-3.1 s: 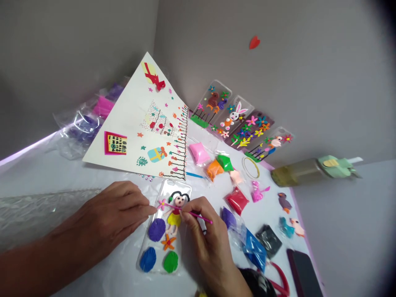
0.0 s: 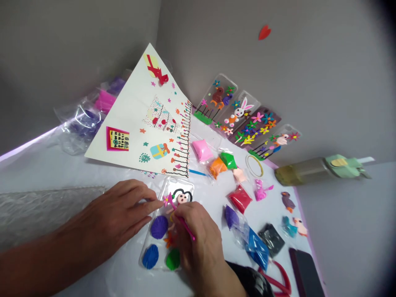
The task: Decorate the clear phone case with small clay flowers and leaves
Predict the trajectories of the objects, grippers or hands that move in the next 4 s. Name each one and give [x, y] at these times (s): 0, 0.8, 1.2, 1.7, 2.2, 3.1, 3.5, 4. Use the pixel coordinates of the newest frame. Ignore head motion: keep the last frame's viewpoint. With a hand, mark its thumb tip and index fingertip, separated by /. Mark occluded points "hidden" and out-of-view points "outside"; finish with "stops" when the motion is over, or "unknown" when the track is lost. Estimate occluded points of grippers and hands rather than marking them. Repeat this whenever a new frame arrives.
pink plastic sculpting tool: [182, 219] [193, 207] [184, 210] [179, 212] [200, 208] [181, 231] [178, 230] [192, 227]
right hand: [184, 219]/[170, 216] [190, 204]/[184, 208] [184, 209]/[176, 213] [182, 213]/[170, 217] [195, 206]/[190, 210] [182, 232]/[167, 230] [184, 235]/[167, 229] [188, 223]/[176, 229]

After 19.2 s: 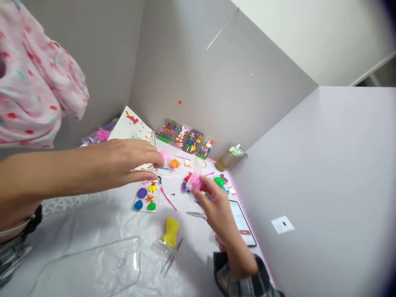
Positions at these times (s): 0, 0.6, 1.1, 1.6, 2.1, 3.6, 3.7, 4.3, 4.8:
bag of magenta clay: [195, 181] [187, 206] [180, 209] [179, 209] [181, 211] [185, 211] [185, 210] [184, 211] [181, 213]
small piece of magenta clay: hidden hidden hidden hidden hidden hidden [170, 199] [162, 198] [161, 205]
left hand: [165, 177]/[167, 173] [174, 197]/[171, 201] [170, 204]/[170, 199] [172, 209]/[170, 200] [169, 203]/[169, 206] [172, 203]/[166, 209] [173, 196]/[168, 202] [172, 202]/[169, 203] [169, 208]/[170, 210]
right hand: [193, 187]/[192, 179] [181, 207]/[178, 210] [180, 209]/[174, 210] [179, 210]/[173, 208] [176, 211]/[171, 212] [177, 209]/[173, 208] [178, 208]/[175, 207] [176, 209]/[173, 210] [174, 212]/[169, 213]

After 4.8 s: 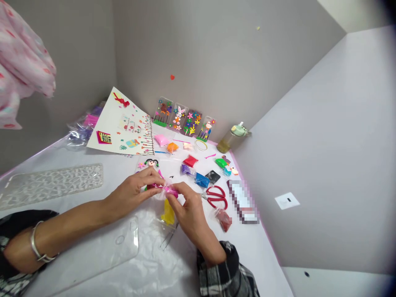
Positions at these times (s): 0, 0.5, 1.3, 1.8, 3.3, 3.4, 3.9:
bag of magenta clay: [171, 191] [175, 190] [177, 189] [174, 189] [179, 205] [178, 204] [172, 208]
small piece of magenta clay: [155, 186] [152, 184] [147, 187] [145, 183] [147, 192] stops
left hand: [163, 188]/[165, 190] [166, 188]/[156, 196] [170, 189]/[159, 192] [163, 181]/[151, 192] [166, 192]/[161, 196] [167, 191]/[161, 196] [165, 189]/[159, 197]
right hand: [170, 193]/[165, 193] [173, 190]/[169, 190] [173, 189]/[174, 190] [169, 193]/[170, 185] [174, 186]/[174, 190] [174, 184]/[175, 188] [167, 191]/[168, 195]

